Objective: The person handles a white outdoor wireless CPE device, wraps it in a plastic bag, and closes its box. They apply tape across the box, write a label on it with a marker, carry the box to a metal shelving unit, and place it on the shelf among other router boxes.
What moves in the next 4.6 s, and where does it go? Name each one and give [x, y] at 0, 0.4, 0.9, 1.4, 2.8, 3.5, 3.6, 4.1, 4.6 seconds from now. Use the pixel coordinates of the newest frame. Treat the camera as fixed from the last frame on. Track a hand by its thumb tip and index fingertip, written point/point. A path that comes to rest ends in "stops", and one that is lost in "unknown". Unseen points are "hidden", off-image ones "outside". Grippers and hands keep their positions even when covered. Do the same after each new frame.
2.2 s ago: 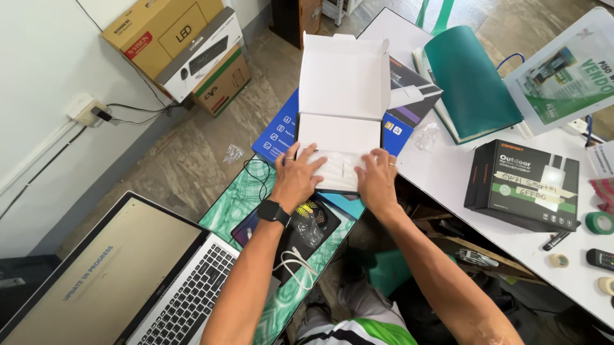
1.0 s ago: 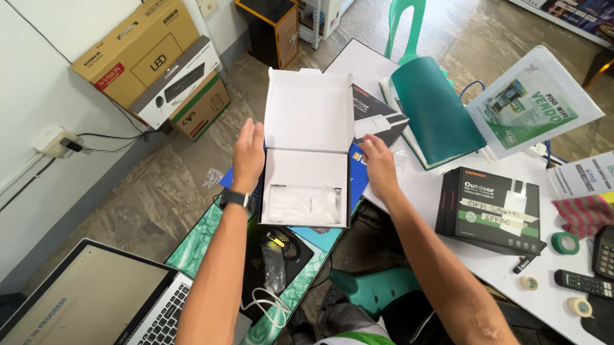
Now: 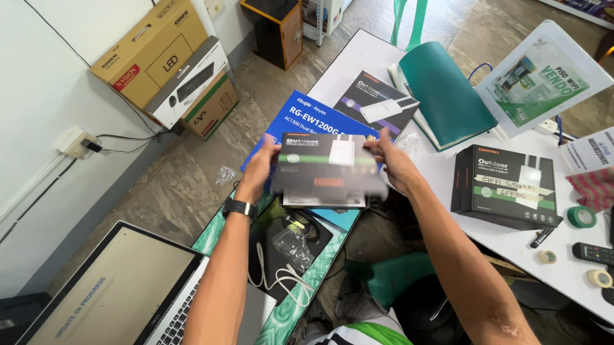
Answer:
black and green Comfast box: [326, 171] [327, 176] [325, 181] [326, 180] [327, 150] [325, 156] stops
left hand: [271, 138]/[285, 143] [290, 170]/[281, 169] [294, 179]/[281, 182] [279, 186]/[277, 185] [270, 145]/[268, 114] [275, 151]/[272, 139] [277, 150]/[271, 136] [319, 159]/[317, 138] [318, 149]/[319, 133]
right hand: [383, 129]/[363, 141] [364, 170]/[369, 161] [358, 183]/[366, 182] [370, 183]/[370, 187] [385, 145]/[384, 119] [376, 146]/[379, 142] [373, 147]/[379, 141] [337, 157]/[341, 134] [337, 148]/[329, 135]

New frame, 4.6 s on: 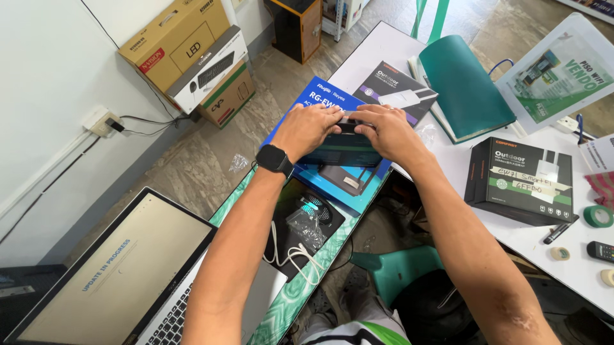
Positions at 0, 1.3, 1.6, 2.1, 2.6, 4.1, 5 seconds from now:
black and green Comfast box: [345, 141] [342, 139] [340, 139] [336, 167] [353, 155] [356, 151] [492, 164]
left hand: [339, 130]/[341, 114] [326, 140]/[343, 122] [321, 140]/[341, 118] [318, 189]/[320, 153] [324, 192]/[326, 174] [306, 170]/[286, 149] [429, 194]/[428, 163]
right hand: [358, 129]/[352, 116] [356, 149]/[353, 134] [357, 148]/[350, 129] [350, 198]/[342, 168] [357, 206]/[355, 189] [374, 194]/[380, 173] [488, 215]/[497, 194]

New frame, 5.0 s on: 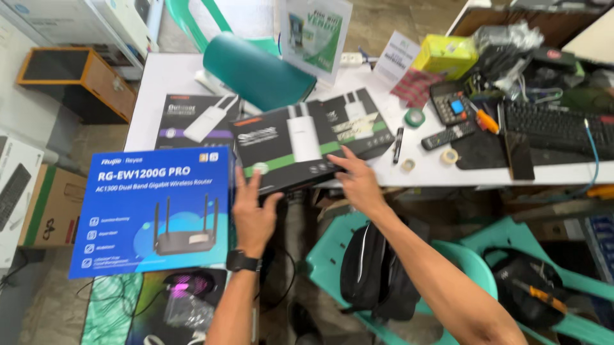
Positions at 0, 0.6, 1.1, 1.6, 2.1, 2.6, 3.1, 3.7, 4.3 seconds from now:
black and green Comfast box: [288, 147] [348, 118] stops
cream masking tape roll: [449, 157] [449, 157] [449, 157] [436, 162] [435, 175] [440, 184] [398, 177] [363, 170] [347, 167]
masking tape strip: hidden hidden hidden hidden hidden hidden [403, 169] [387, 156] [379, 147]
left hand: [279, 194]/[257, 170] [331, 163]/[313, 144] [387, 180]/[385, 170] [420, 194]/[421, 184] [410, 191]/[409, 181] [416, 197]/[411, 193] [394, 180]/[373, 182] [365, 168]/[353, 175] [352, 165]/[347, 163]
right hand: [338, 176]/[331, 155] [382, 153]/[377, 136] [431, 171]/[434, 158] [426, 176]/[425, 169] [419, 183]/[410, 168] [424, 177]/[422, 170] [418, 163]/[433, 168] [415, 141]/[433, 154] [409, 127]/[426, 140]

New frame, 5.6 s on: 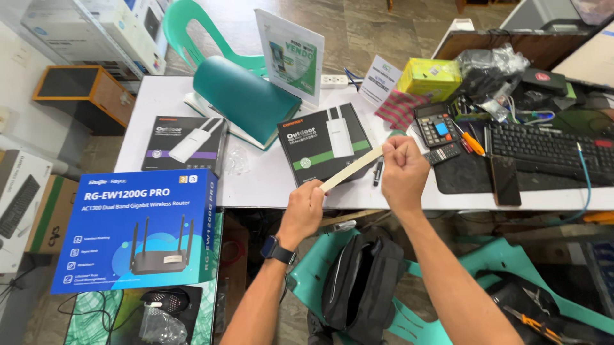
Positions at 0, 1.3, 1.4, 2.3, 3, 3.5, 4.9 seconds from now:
cream masking tape roll: [315, 193] [304, 157] [297, 155] [292, 157] [297, 156] [278, 155] [342, 170]
masking tape strip: [351, 169] [326, 138] [325, 137] [319, 142] [323, 140] stops
left hand: [316, 189]/[322, 194] [316, 162]/[311, 160] [311, 160]/[306, 159] [299, 153]/[296, 150] [301, 153]/[292, 148] [292, 151]/[279, 148] [343, 188]/[337, 166]
right hand: [386, 146]/[398, 163] [349, 130]/[357, 130] [353, 131]/[363, 130] [344, 147]/[350, 140] [351, 141]/[360, 135] [361, 135]/[374, 131] [359, 168]/[351, 158]

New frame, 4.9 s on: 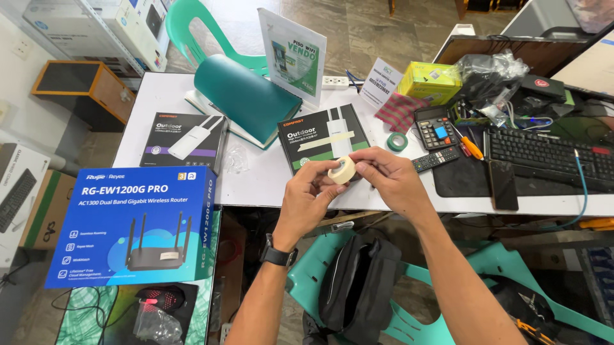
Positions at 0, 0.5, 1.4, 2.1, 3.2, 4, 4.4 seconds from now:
cream masking tape roll: [342, 170] [352, 182] [337, 184] [343, 183] [343, 197] [339, 199] [342, 194]
left hand: [343, 187]/[337, 165] [352, 198]/[343, 178] [350, 202]/[338, 189] [351, 196]/[346, 184] [346, 213]/[349, 198] [347, 215]/[340, 200] [354, 207]/[346, 198]
right hand: [359, 168]/[351, 158] [375, 174]/[351, 171] [355, 189]/[355, 183] [359, 187]/[358, 183] [359, 201]/[364, 198] [354, 205]/[353, 194] [359, 196]/[358, 192]

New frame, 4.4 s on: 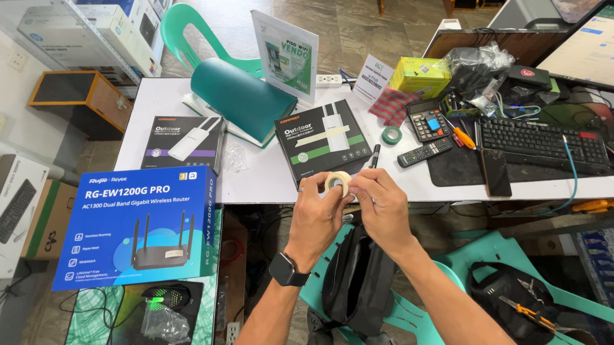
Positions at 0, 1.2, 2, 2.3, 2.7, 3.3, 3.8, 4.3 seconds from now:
cream masking tape roll: [338, 184] [343, 179] [342, 195] [304, 193] [321, 196] [336, 195] [319, 196] [299, 200]
left hand: [350, 196]/[341, 188] [345, 195]/[344, 185] [348, 210]/[341, 194] [327, 205]/[302, 201] [333, 216]/[319, 197] [335, 208]/[327, 198] [331, 206]/[313, 198] [314, 192]/[296, 204]
right hand: [353, 185]/[353, 181] [358, 188]/[360, 182] [362, 182]/[365, 187] [398, 154]/[394, 158] [345, 189]/[343, 186] [349, 178]/[349, 181] [367, 163]/[370, 169] [378, 160]/[380, 166]

